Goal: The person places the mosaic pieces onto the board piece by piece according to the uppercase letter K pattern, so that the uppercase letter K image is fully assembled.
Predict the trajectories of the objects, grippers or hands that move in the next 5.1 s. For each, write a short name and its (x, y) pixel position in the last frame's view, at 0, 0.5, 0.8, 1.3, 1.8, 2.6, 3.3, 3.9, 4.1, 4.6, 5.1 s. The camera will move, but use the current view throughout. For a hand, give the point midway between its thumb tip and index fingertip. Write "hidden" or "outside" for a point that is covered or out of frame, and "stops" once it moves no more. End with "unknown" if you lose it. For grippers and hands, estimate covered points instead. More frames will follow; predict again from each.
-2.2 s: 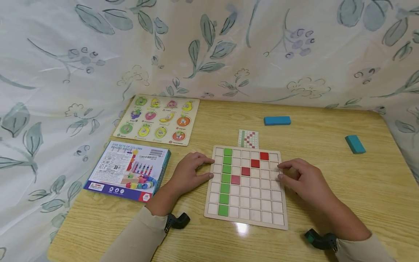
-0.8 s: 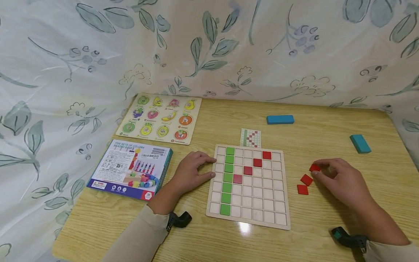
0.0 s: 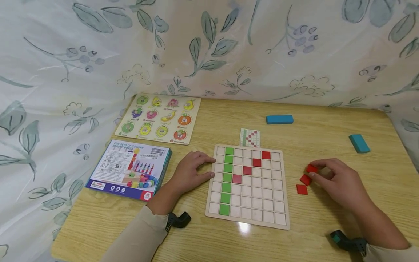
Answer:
red square mosaic tile: (312, 170) (299, 175) (290, 180) (277, 183) (263, 187) (248, 190) stops
right hand: (313, 171) (299, 176) (290, 181) (276, 185) (262, 189) (247, 194) (247, 194) (277, 185) (288, 183) (303, 182) (312, 179)

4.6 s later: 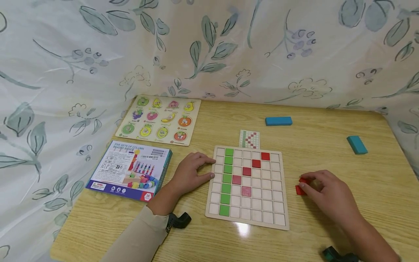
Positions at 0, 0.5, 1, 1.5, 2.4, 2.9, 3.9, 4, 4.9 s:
red square mosaic tile: (304, 180) (309, 178) (310, 177) (303, 178) (270, 196) (260, 204) stops
right hand: (303, 182) (311, 180) (313, 180) (305, 181) (271, 200) (260, 208) (273, 197) (278, 194) (300, 191)

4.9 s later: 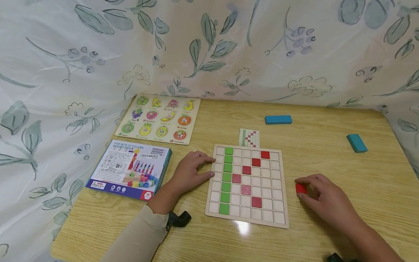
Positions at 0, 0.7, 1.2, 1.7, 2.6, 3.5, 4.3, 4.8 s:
red square mosaic tile: (301, 188) (294, 192) (276, 207) (270, 211) stops
right hand: (299, 189) (292, 192) (273, 209) (267, 215) (265, 220) (281, 196) stops

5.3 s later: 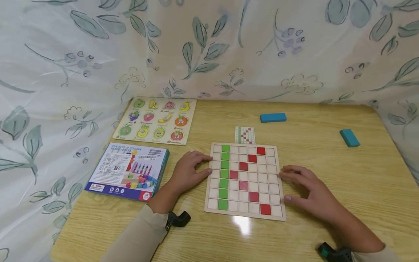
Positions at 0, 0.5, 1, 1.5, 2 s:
right hand: (283, 186) (287, 169) (290, 166) (285, 171) (287, 170)

